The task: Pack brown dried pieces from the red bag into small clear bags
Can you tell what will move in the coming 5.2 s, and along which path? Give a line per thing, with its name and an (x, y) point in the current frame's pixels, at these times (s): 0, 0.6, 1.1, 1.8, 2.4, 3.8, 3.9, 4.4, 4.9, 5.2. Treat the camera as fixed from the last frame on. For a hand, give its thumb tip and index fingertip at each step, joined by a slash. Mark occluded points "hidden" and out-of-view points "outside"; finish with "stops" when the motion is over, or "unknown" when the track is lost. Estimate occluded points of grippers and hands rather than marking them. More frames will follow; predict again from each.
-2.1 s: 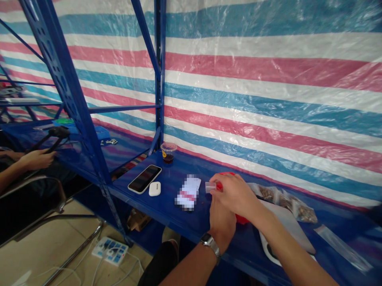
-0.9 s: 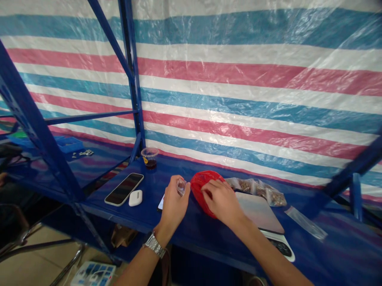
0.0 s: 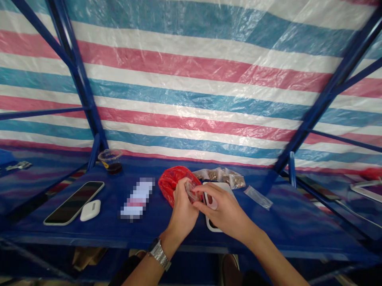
red plastic bag: (175, 182) (175, 182) (175, 182) (175, 182) (175, 182) (175, 182) (175, 182) (181, 186) (186, 196) (184, 187)
small clear zip bag: (192, 192) (216, 193) (216, 193) (216, 193) (210, 201) (204, 205) (207, 202) (223, 172) stops
left hand: (198, 195)/(193, 184) (195, 202)/(195, 187) (184, 199)/(188, 192) (186, 194)/(193, 188) (205, 191)/(202, 182) (206, 194)/(204, 199) (205, 192)/(205, 194) (185, 195)/(189, 197) (174, 193)/(179, 187) (170, 197)/(172, 171)
right hand: (198, 197)/(194, 193) (236, 188)/(232, 185) (242, 184)/(237, 184) (239, 188)/(234, 185) (220, 190)/(217, 191) (207, 194)/(206, 187) (212, 188)/(213, 181) (227, 164)/(225, 162) (198, 204)/(201, 212) (205, 197)/(207, 200)

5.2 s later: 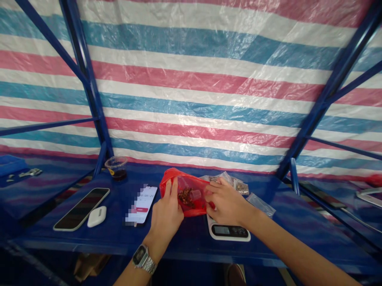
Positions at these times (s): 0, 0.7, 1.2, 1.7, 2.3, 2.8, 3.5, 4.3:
red plastic bag: (186, 194) (186, 196) (187, 197) (188, 197) (186, 200) (186, 200) (181, 199) (185, 205)
small clear zip bag: (261, 205) (261, 205) (261, 205) (261, 205) (252, 207) (205, 231) (179, 222) (174, 241)
left hand: (173, 204)/(175, 178) (201, 205)/(203, 205) (189, 201)/(196, 203) (195, 204)/(201, 199) (214, 220)/(220, 209) (221, 238)/(213, 212) (187, 216)/(188, 211) (181, 227)/(180, 223)
right hand: (207, 204)/(209, 207) (204, 203)/(206, 208) (203, 202)/(205, 207) (253, 188)/(249, 186) (252, 194)/(250, 196) (218, 225)/(211, 231) (195, 194)/(186, 199) (200, 203)/(190, 201)

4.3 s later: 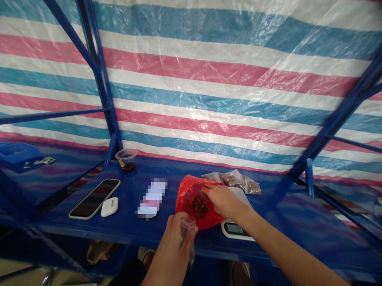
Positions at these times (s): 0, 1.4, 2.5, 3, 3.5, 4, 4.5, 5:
red plastic bag: (198, 201) (213, 194) (206, 196) stops
small clear zip bag: (189, 237) (202, 208) (201, 214) (196, 208) (191, 201) (185, 195) (197, 186) (201, 196)
pinch of brown dried pieces: hidden hidden hidden hidden (202, 194) (206, 193) (208, 181) (199, 191)
left hand: (195, 223)/(193, 219) (201, 193)/(199, 194) (202, 197)/(197, 200) (198, 190)/(195, 193) (193, 186)/(191, 188) (190, 187)/(184, 180) (196, 184)/(199, 177) (201, 196)/(201, 186)
right hand: (212, 200)/(202, 197) (219, 198)/(207, 191) (211, 203)/(202, 196) (210, 202)/(204, 195) (209, 201)/(199, 193) (206, 197)/(201, 191) (212, 185)/(207, 178) (207, 192)/(193, 185)

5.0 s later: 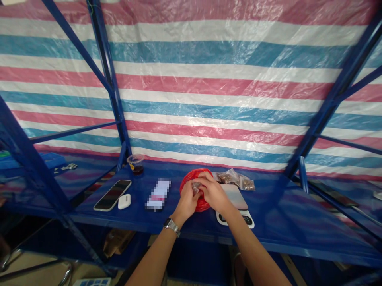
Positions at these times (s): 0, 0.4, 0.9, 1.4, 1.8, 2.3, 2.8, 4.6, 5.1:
small clear zip bag: (196, 188) (194, 187) (180, 190) (187, 194) (178, 192) (181, 189) (183, 191) (182, 187) (185, 187)
left hand: (199, 191)/(199, 183) (200, 187)/(198, 182) (187, 183)/(184, 185) (192, 201)/(188, 192) (188, 193)/(180, 188) (188, 196)/(182, 186) (190, 201)/(184, 187) (189, 199)/(186, 182) unknown
right hand: (203, 187)/(191, 182) (202, 186)/(190, 181) (208, 187)/(198, 180) (209, 196)/(199, 189) (207, 197)/(200, 191) (206, 194)/(197, 189) (204, 199)/(197, 195) (207, 194)/(198, 188) (201, 196)/(196, 190)

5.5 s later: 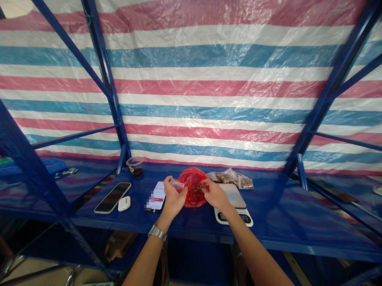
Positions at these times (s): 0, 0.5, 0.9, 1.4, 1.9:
pinch of brown dried pieces: (202, 187) (191, 186) (190, 189) stops
right hand: (204, 190)/(200, 185) (197, 187)/(189, 182) (197, 188)/(184, 185) (196, 186)/(184, 182) (192, 190)/(185, 185)

